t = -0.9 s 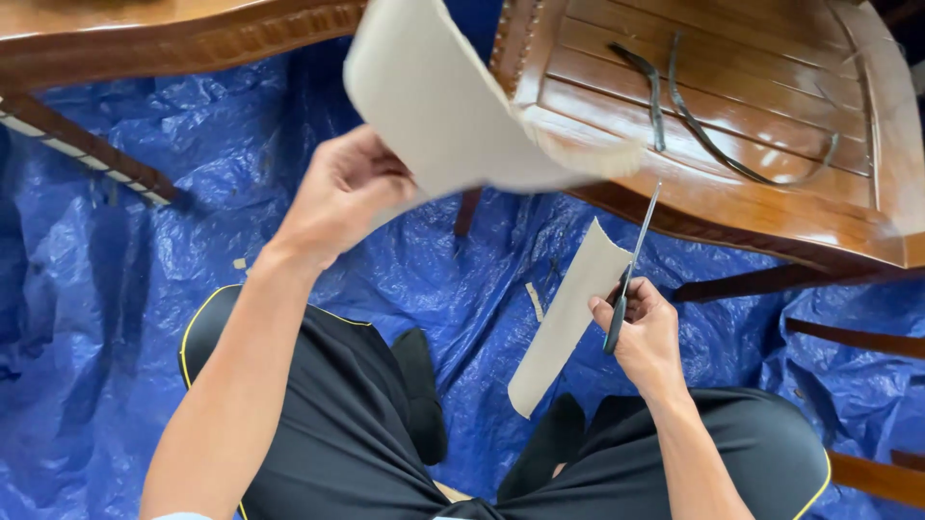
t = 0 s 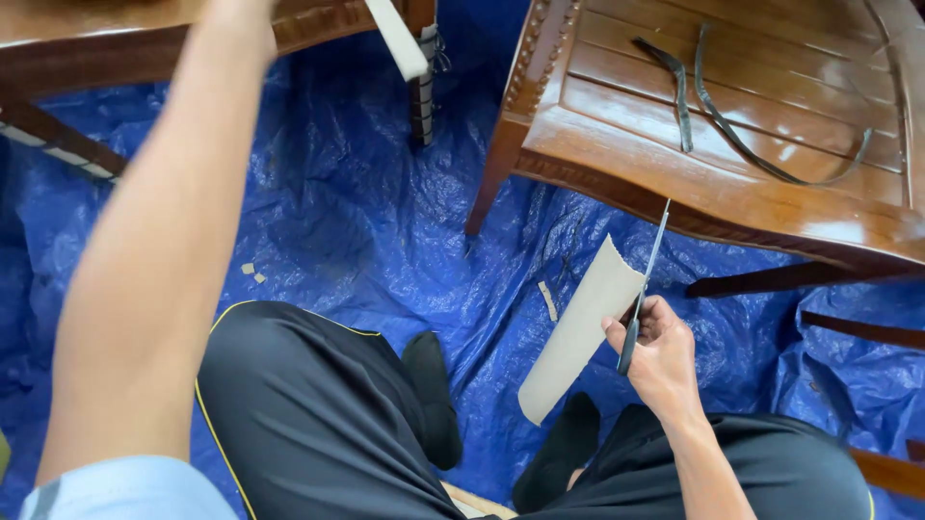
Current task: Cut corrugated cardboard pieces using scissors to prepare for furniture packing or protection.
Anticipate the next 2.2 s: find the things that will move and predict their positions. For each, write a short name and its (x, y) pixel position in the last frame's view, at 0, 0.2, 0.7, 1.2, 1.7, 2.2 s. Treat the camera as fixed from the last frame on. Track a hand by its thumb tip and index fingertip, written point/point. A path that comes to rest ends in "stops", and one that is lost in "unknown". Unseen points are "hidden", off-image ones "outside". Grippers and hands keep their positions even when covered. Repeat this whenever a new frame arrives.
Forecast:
curved cardboard strip: (581, 329) (579, 322) (532, 318) (507, 278) (493, 230) (473, 173)
black-handled scissors: (643, 292) (644, 289) (590, 302) (635, 267) (638, 264) (805, 148)
left hand: outside (370, 95)/(376, 94) (514, 305)/(538, 236) (522, 279)/(523, 238) (520, 237)/(499, 167) (500, 169)/(457, 110)
right hand: (604, 320)/(617, 319) (604, 316)/(618, 315) (558, 328)/(568, 313) (583, 304)/(595, 300) (599, 300)/(604, 301) (779, 178)/(796, 178)

